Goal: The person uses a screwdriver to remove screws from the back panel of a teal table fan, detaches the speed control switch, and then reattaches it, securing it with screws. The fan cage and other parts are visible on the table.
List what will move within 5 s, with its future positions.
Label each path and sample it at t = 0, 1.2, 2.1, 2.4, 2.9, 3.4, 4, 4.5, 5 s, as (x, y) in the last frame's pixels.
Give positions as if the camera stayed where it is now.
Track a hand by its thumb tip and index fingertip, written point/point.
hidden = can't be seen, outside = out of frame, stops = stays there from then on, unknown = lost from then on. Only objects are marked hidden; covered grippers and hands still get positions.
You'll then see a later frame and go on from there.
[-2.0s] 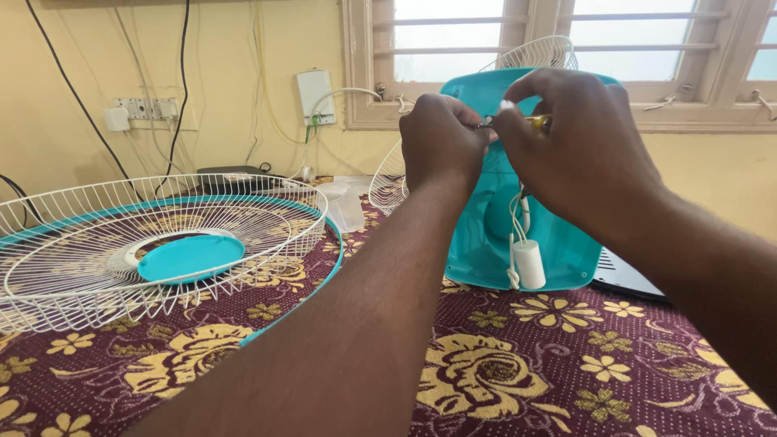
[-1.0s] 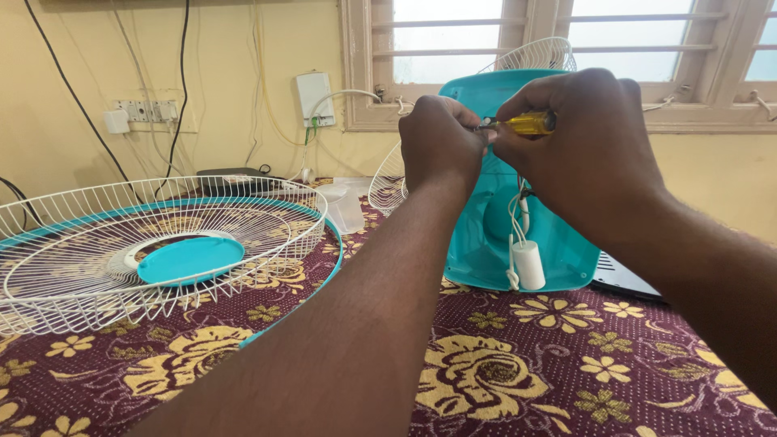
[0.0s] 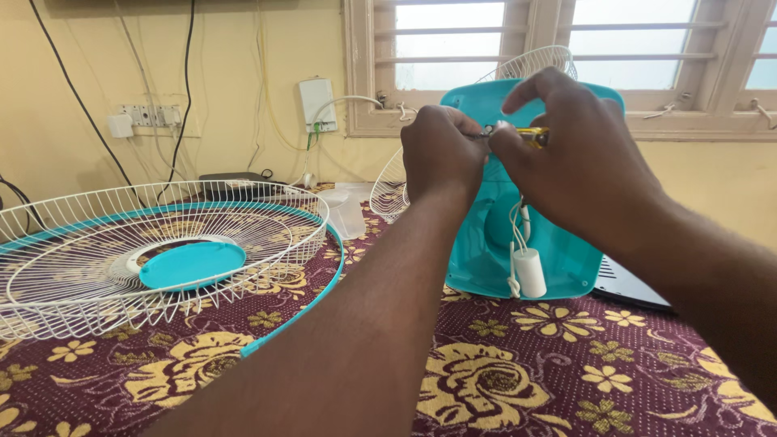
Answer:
right hand: (500, 133)/(517, 102) (498, 113)/(504, 92) (503, 137)/(531, 101) (501, 147)/(516, 123) (503, 129)/(507, 123) (498, 144)/(523, 122) (498, 146)/(491, 134) (500, 126)/(519, 133) (496, 141)/(511, 123)

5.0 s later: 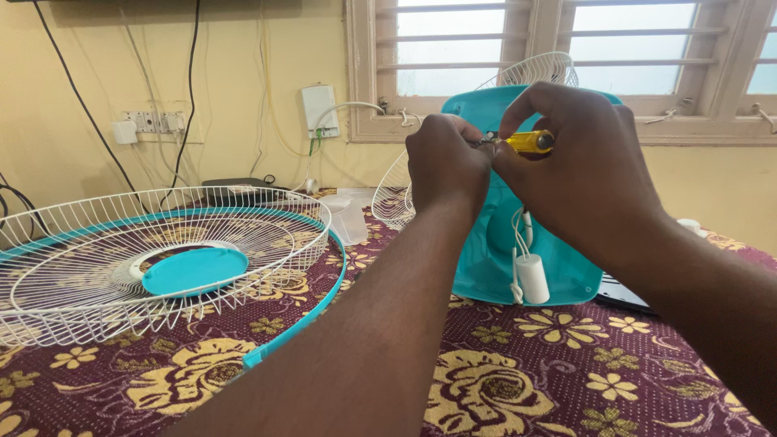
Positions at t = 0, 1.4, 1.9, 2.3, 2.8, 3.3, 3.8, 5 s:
right hand: (498, 149)/(512, 132) (505, 152)/(520, 119) (503, 162)/(509, 135) (501, 163)/(497, 140) (508, 136)/(514, 129) (506, 143)/(526, 114) (507, 165)/(499, 145) (493, 126)/(509, 127)

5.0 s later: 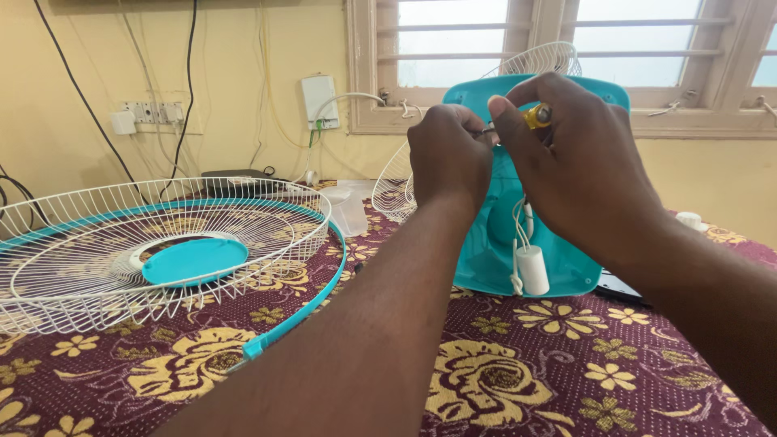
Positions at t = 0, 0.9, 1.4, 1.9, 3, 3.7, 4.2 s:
yellow-handled screwdriver: (531, 119) (528, 129) (539, 134) (531, 130) (540, 128) (528, 124) (537, 120)
right hand: (497, 112)/(514, 114) (502, 127)/(520, 108) (510, 121)/(526, 105) (509, 144)/(531, 114) (510, 118)/(513, 104) (501, 136)/(515, 114) (511, 112)/(522, 109)

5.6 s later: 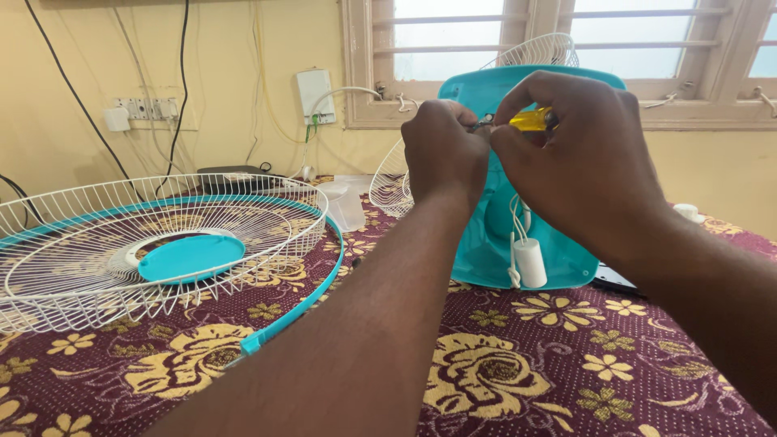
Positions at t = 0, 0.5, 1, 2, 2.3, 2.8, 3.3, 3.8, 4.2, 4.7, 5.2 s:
yellow-handled screwdriver: (524, 121) (533, 123) (522, 126) (533, 124) (535, 124) (524, 124) (525, 122) (524, 119) (528, 120) (519, 125) (539, 128)
right hand: (501, 127)/(505, 117) (506, 115)/(521, 98) (500, 140)/(518, 111) (500, 106)/(502, 105) (500, 99)/(506, 96) (503, 136)/(523, 105) (497, 136)/(513, 110) (507, 124)/(511, 112) (504, 115)/(515, 101) (492, 139)/(507, 112) (521, 138)/(535, 122)

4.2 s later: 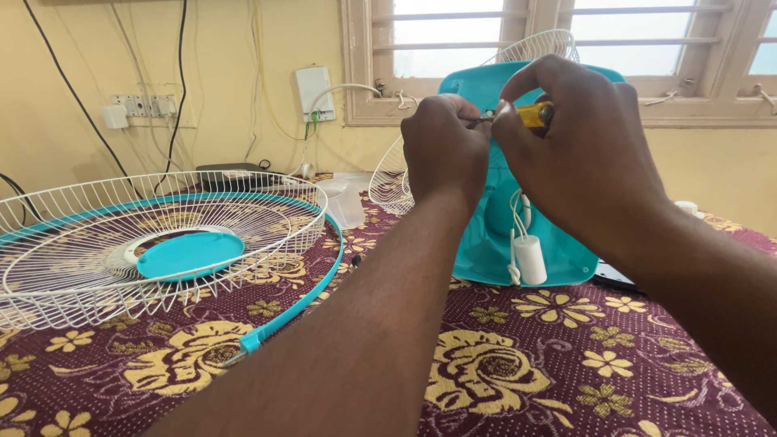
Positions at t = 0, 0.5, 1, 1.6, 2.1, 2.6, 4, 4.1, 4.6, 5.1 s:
yellow-handled screwdriver: (528, 115) (518, 121) (539, 124) (557, 192) (549, 198) (546, 199) (488, 248) (467, 259) (392, 279) (396, 295)
left hand: (489, 114)/(479, 119) (490, 119)/(475, 114) (485, 118)/(479, 118) (485, 119)/(475, 121) (486, 120)/(476, 119) (487, 114)/(476, 115) (352, 238)/(352, 242) (351, 245)/(351, 244) (350, 265)/(344, 264) (351, 282)/(347, 281)
right hand: (504, 111)/(515, 97) (491, 135)/(507, 108) (520, 133)/(534, 118) (540, 200)/(544, 190) (533, 205)/(537, 196) (531, 207)/(535, 197) (471, 257)/(466, 242) (450, 273)/(448, 256) (368, 291)/(374, 259) (375, 315)/(377, 276)

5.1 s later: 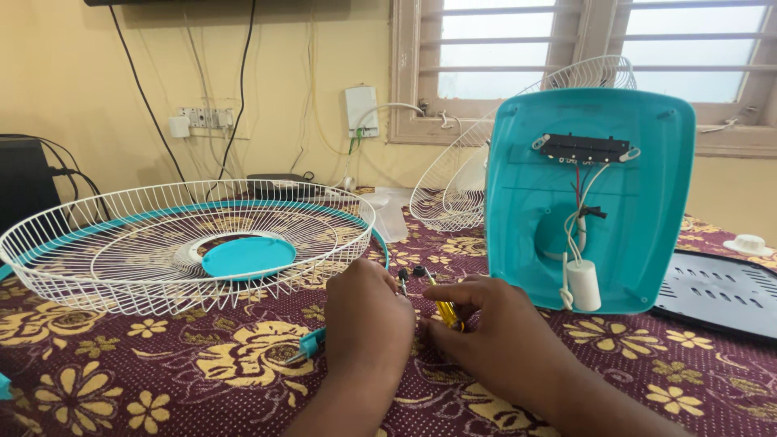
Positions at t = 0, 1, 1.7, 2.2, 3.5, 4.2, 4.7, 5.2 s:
yellow-handled screwdriver: (444, 307) (433, 309) (433, 308) (426, 317) stops
white cylindrical capacitor: (583, 285) (583, 285) (583, 285) (583, 285) (583, 285) (583, 285) (595, 277) (609, 278)
left hand: (396, 291)/(392, 290) (382, 278)/(378, 261) (396, 292)/(393, 240) (423, 266)/(392, 238) (564, 253)/(520, 188) (554, 258)/(529, 224) (545, 275)/(536, 244) (574, 314)/(547, 293)
right hand: (422, 326)/(423, 287) (410, 329)/(414, 288) (411, 329)/(410, 292) (433, 304)/(445, 234) (627, 250)/(659, 200) (629, 187)/(622, 201) (568, 299)/(574, 276) (582, 292)/(585, 277)

